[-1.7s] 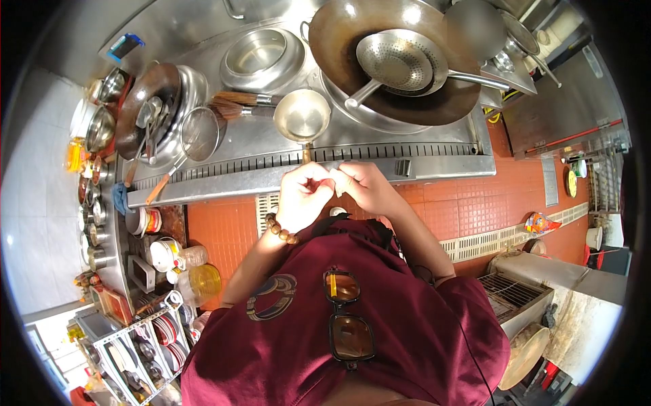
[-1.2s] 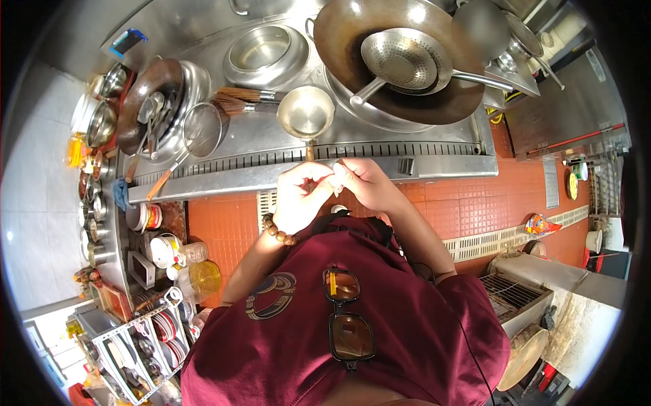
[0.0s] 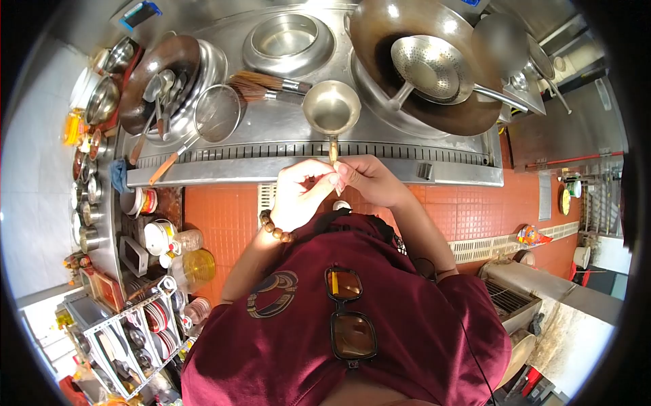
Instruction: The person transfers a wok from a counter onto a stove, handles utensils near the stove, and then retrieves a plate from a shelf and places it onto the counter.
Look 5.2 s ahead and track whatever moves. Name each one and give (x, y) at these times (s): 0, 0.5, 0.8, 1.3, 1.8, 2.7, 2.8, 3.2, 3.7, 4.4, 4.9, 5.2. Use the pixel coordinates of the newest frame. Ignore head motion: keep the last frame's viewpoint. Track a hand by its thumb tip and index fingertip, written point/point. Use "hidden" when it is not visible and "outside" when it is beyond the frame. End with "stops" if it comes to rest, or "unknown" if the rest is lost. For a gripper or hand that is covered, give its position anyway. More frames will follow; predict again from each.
steel spatula with reddish wooden handle: (160, 107) (160, 107) (160, 107) (160, 107) (160, 107) (160, 107) (160, 107) (160, 107) (160, 107) (155, 110) (147, 112) (157, 92)
small white garlic clove: (340, 183) (261, 174) (229, 174) (256, 185) (306, 200) (240, 185) (227, 181) (189, 171) hidden hidden hidden hidden
left hand: (335, 177)/(337, 179) (255, 168)/(257, 169) (223, 170)/(226, 169) (248, 183)/(249, 177) (296, 198)/(297, 196) (232, 175)/(234, 178) (219, 172)/(220, 175) (179, 160)/(182, 166) (156, 136)/(166, 137) (157, 123)/(161, 124) (150, 134)/(150, 142) (165, 139)/(166, 139)
right hand: (339, 166)/(338, 186) (257, 157)/(267, 179) (222, 158)/(237, 176) (246, 169)/(258, 184) (297, 186)/(308, 196) (235, 165)/(245, 186) (219, 163)/(232, 183) (187, 158)/(192, 169) (219, 159)/(208, 155) (243, 163)/(234, 157) (263, 171)/(255, 165) (303, 176)/(295, 171)

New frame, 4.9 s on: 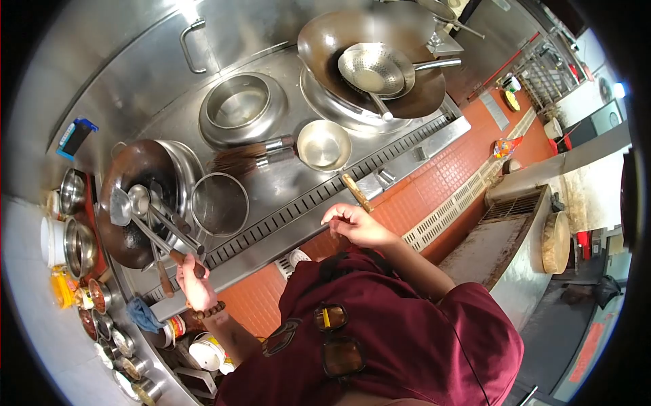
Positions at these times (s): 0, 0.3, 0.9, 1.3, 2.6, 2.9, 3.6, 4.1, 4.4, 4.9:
steel spatula with reddish wooden handle: (155, 236) (166, 207) (371, 97) (400, 103) (406, 92) stops
long all-steel ladle: (169, 224) (169, 224) (169, 224) (169, 224) (169, 224) (169, 224) (169, 224) (169, 224) (161, 229) (155, 236)
left hand: (187, 255)/(191, 264) (231, 248)/(228, 249) (428, 137)/(423, 138) (447, 120)/(445, 125) (416, 177)/(414, 177) (370, 209)/(369, 204) (245, 271)/(250, 264) (190, 254)/(198, 249) (188, 247)/(193, 248) (176, 256)/(180, 256)
right hand: (334, 226)/(326, 224) (368, 210)/(361, 209) (436, 183)/(433, 182) (452, 178)/(449, 175) (436, 176)/(432, 175) (401, 183)/(398, 183) (344, 214)/(338, 215) (321, 221)/(316, 222) (318, 231)/(314, 231) unknown

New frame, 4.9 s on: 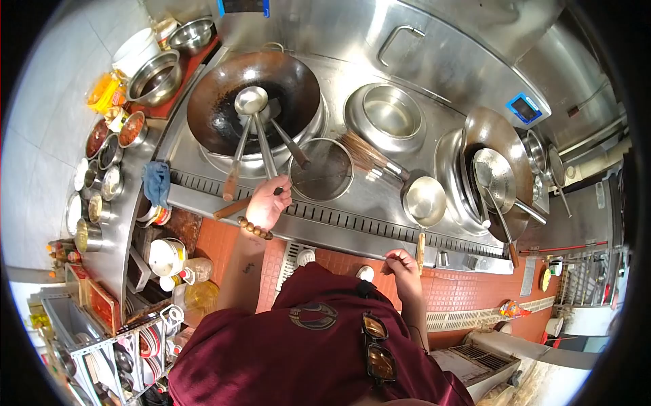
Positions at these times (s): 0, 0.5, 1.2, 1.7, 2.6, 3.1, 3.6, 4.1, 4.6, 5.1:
long all-steel ladle: (263, 142) (256, 129) (239, 115) (271, 116) (305, 119) (337, 139) (355, 155) (436, 164) (497, 200) (509, 228)
left hand: (283, 177)/(284, 180) (268, 174)/(269, 172) (243, 162)/(244, 161) (262, 176)/(266, 173) (308, 199)/(308, 193) (357, 216)/(356, 211) (389, 227)/(389, 221) (455, 259)/(453, 250) (501, 269)/(500, 264) (515, 270)/(514, 268)

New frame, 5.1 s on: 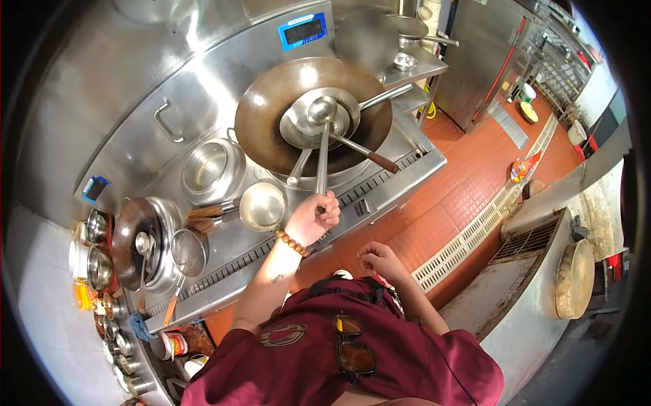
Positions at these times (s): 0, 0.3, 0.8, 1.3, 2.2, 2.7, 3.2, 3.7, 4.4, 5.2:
long all-steel ladle: (323, 154) (338, 152) stops
steel ladle with wooden handle: (143, 275) (143, 275) (143, 275) (143, 275) (143, 275) (143, 275) (144, 278) (147, 274) (130, 274) (130, 265)
left hand: (328, 201)/(327, 199) (349, 189)/(344, 193) (355, 185)/(362, 194) (321, 197)/(346, 208) (220, 281)/(224, 270) (172, 312)/(174, 307) (135, 311)/(143, 304) (139, 298)/(142, 294) (122, 301)/(123, 295) (121, 301)/(122, 294)
right hand: (364, 257)/(361, 256) (367, 258)/(364, 256) (366, 253)/(363, 253) (359, 250)/(356, 250) (290, 260)/(287, 261) (244, 274)/(242, 275) (226, 278)/(225, 278) (227, 289)/(226, 289) stops

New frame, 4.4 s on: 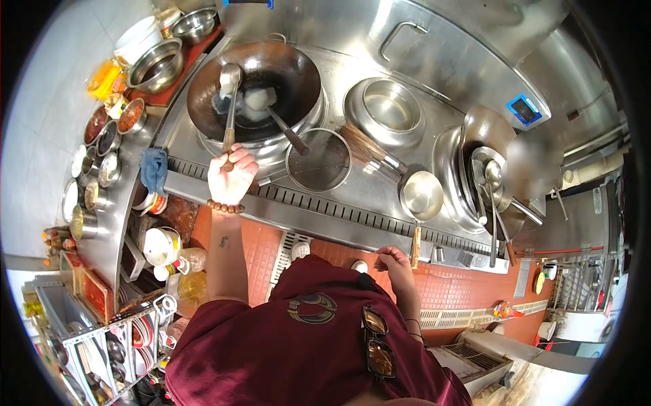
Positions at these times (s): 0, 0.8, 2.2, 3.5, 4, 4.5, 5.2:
steel ladle with wooden handle: (231, 117) (248, 110) (288, 123) (481, 181) (488, 204) (481, 201) (479, 200)
left hand: (225, 158)/(233, 149) (235, 160)/(244, 151) (305, 182)/(312, 174) (487, 247)/(486, 242) (494, 247)/(492, 245) (490, 237)/(489, 237) (466, 246)/(466, 244)
right hand: (383, 255)/(379, 253) (385, 256)/(381, 255) (420, 264)/(418, 262) (461, 287)/(459, 285) (471, 293)/(469, 291) (468, 291)/(466, 289) (457, 287)/(454, 285)

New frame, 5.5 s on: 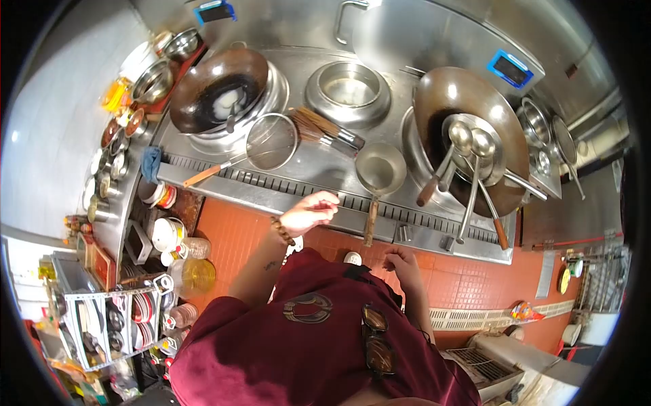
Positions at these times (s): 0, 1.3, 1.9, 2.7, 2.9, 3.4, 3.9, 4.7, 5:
steel spatula with dark handle: (232, 112) (229, 111) (215, 123) (216, 116) (214, 122) (216, 113) (200, 103) (213, 116) (211, 115)
left hand: (331, 217)/(338, 202) (227, 117)/(234, 121) (212, 128)/(212, 134) (212, 126)/(211, 131) (207, 129)/(207, 134) (204, 117)/(204, 123) (193, 106)/(193, 111) (202, 129)/(200, 136) (207, 142)/(206, 148)
right hand: (390, 255)/(386, 254) (313, 226)/(311, 224) (303, 220)/(301, 218) (301, 225)/(299, 223) (300, 225)/(298, 222) (299, 226)/(297, 224) (302, 231)/(299, 229) stops

